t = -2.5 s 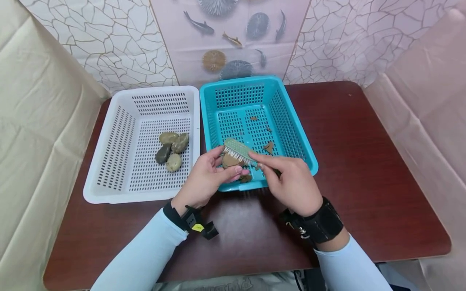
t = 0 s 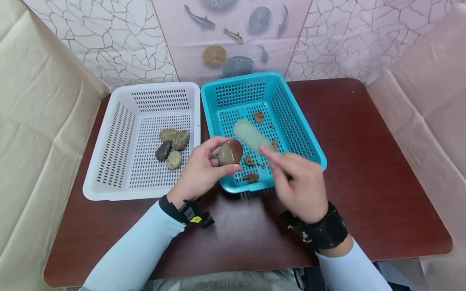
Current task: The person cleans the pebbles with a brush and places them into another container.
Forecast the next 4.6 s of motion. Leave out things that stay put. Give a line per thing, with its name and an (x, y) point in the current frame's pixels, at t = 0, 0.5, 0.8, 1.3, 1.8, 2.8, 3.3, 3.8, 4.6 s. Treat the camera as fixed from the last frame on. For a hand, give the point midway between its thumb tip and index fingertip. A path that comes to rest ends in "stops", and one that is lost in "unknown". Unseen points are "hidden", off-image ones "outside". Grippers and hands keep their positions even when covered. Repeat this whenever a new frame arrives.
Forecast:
green scrub brush with white bristles: (258, 141) (261, 142) (263, 142) (271, 138) (284, 141) (282, 141) (269, 144) (281, 141) (272, 143)
reddish-brown and olive pebble: (230, 152) (213, 148) (216, 141) (179, 104) (167, 115) (170, 120) stops
left hand: (244, 156) (234, 143) (232, 140) (189, 101) (175, 113) (201, 102) (270, 145) (264, 144) (256, 172)

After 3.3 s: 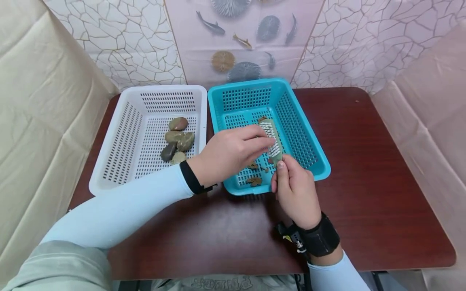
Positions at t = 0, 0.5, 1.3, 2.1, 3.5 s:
green scrub brush with white bristles: (273, 146) (285, 145) (276, 146) (229, 155) (144, 151)
left hand: (275, 148) (268, 146) (259, 174) (234, 141) (158, 131)
right hand: (277, 163) (290, 159) (277, 159) (246, 177) (284, 171)

